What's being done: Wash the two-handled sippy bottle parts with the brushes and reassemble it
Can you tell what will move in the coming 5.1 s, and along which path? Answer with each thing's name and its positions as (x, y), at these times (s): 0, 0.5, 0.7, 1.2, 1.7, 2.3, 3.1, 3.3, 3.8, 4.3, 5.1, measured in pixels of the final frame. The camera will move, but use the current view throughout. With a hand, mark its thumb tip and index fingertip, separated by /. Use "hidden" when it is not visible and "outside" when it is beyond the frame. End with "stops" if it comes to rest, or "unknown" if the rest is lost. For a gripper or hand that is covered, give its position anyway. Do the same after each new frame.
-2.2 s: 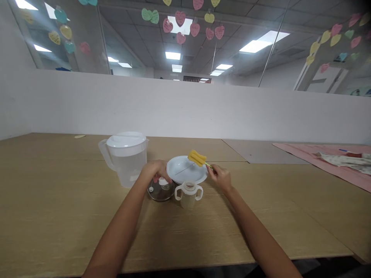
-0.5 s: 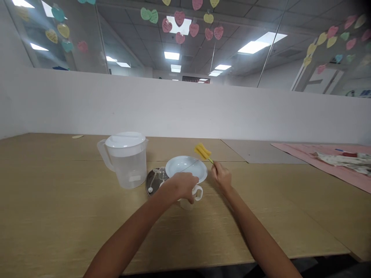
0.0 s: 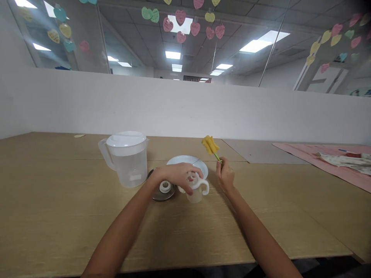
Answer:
two-handled sippy bottle: (194, 190) (178, 155) (179, 156) (174, 154) (206, 191) (199, 194) stops
yellow sponge brush with green handle: (214, 152) (201, 159) (199, 160) (199, 161) (205, 172) (212, 186) stops
thin wire straw brush: (184, 169) (184, 169) (184, 169) (184, 169) (184, 169) (184, 169) (197, 145) (199, 138) (206, 129) (210, 127) (202, 134)
clear silicone nipple with straw: (156, 174) (156, 174) (156, 174) (156, 174) (156, 174) (156, 174) (161, 164) (162, 162) (184, 149) (186, 145) (186, 146)
left hand: (192, 195)/(202, 180) (185, 161)/(188, 147) (183, 161)/(186, 151) (182, 157)/(187, 153) (215, 194)/(214, 176) (175, 167)/(177, 168) unknown
right hand: (219, 163)/(218, 159) (212, 168)/(211, 164) (211, 168)/(210, 165) (210, 167)/(210, 165) (209, 180)/(212, 182) (209, 165)/(209, 167) (196, 152)/(194, 150) (197, 146)/(197, 139) (196, 138)/(195, 138) (200, 137)/(198, 136) (195, 141)/(192, 142)

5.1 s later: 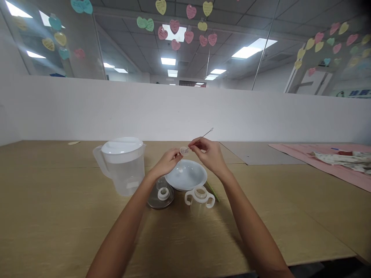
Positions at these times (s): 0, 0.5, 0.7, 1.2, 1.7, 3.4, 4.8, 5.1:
thin wire straw brush: (199, 139) (193, 147) (193, 152) (207, 147) (217, 143) (186, 175) stops
clear silicone nipple with straw: (184, 151) (185, 154) (189, 153) (189, 149) (198, 152) (190, 165) (194, 164) (197, 179)
white screw collar ring: (163, 194) (163, 194) (163, 194) (163, 194) (163, 194) hidden (167, 173) (168, 173)
left hand: (184, 154)/(186, 156) (187, 157)/(187, 161) (190, 156)/(192, 161) (189, 154)/(192, 157) (195, 155)/(197, 163) unknown
right hand: (193, 146)/(190, 146) (205, 135)/(202, 143) (197, 141)/(195, 149) (192, 143)/(189, 149) (241, 123)/(234, 133) (195, 166)/(191, 166) (200, 171)/(194, 169) (202, 187)/(198, 184)

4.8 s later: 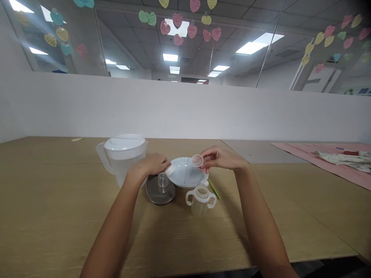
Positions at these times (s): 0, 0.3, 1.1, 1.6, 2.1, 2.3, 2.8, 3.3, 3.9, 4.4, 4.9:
two-handled sippy bottle: (201, 201) (201, 201) (201, 201) (201, 201) (197, 199) (193, 197) stops
clear silicone nipple with straw: (198, 161) (199, 175) (189, 160) (196, 150) (211, 143) (206, 151) (195, 178) (194, 180) (194, 179) (194, 180) hidden
white screw collar ring: (169, 169) (170, 169) (188, 162) (196, 151) (212, 145) (206, 154) (195, 186) stops
left hand: (173, 165)/(163, 175) (170, 164)/(165, 171) (186, 160)/(189, 162) (192, 156)/(196, 153) (205, 197)/(206, 190) (199, 197)/(202, 185) (191, 201)/(195, 189) stops
right hand: (202, 168)/(195, 166) (203, 184)/(200, 181) (182, 166)/(176, 157) (190, 155)/(191, 151) (203, 147)/(205, 141) (202, 160)/(202, 154) (199, 187)/(191, 183) (199, 181)/(191, 187) (197, 183)/(191, 183) (199, 178)/(186, 184) (191, 178)/(188, 174)

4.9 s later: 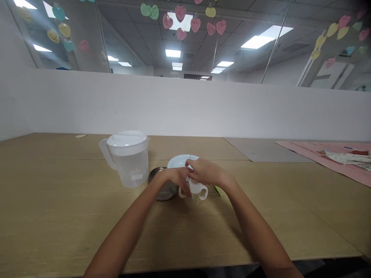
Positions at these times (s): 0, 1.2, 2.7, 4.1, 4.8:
right hand: (192, 174)/(189, 171) (190, 168)/(191, 163) (197, 187)/(193, 166) (198, 185)/(195, 175) (195, 182)/(191, 173)

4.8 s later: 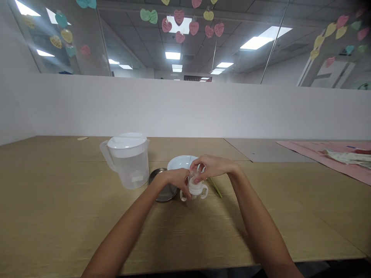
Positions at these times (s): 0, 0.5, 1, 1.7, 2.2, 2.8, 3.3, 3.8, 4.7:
clear silicone nipple with straw: (195, 178) (192, 178) (193, 176) (194, 177) (194, 169) (205, 138) (205, 141) (191, 150) (191, 170)
white screw collar ring: (195, 187) (192, 185) (193, 187) (193, 186) (193, 175) (201, 142) (202, 144) (189, 154) (180, 163)
left hand: (191, 201)/(190, 188) (186, 200)/(193, 184) (185, 198)/(188, 186) (185, 198)/(188, 185) (186, 200)/(191, 186) (195, 152)/(199, 160) (193, 168)/(191, 163) (198, 158)/(197, 147) (184, 169)/(182, 161)
right hand: (195, 183)/(191, 174) (204, 174)/(202, 165) (191, 180)/(191, 178) (194, 186)/(190, 180) (199, 165)/(193, 167) (216, 135)/(212, 132) (210, 138)/(208, 136) (192, 146)/(194, 143) unknown

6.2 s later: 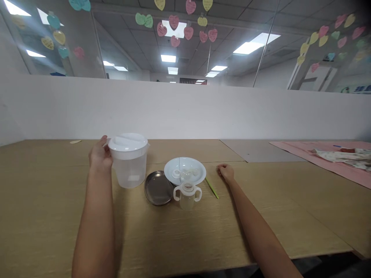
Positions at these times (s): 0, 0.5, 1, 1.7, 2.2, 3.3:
translucent lidded pitcher: hidden (145, 152) (151, 153) (154, 154) (155, 153) hidden

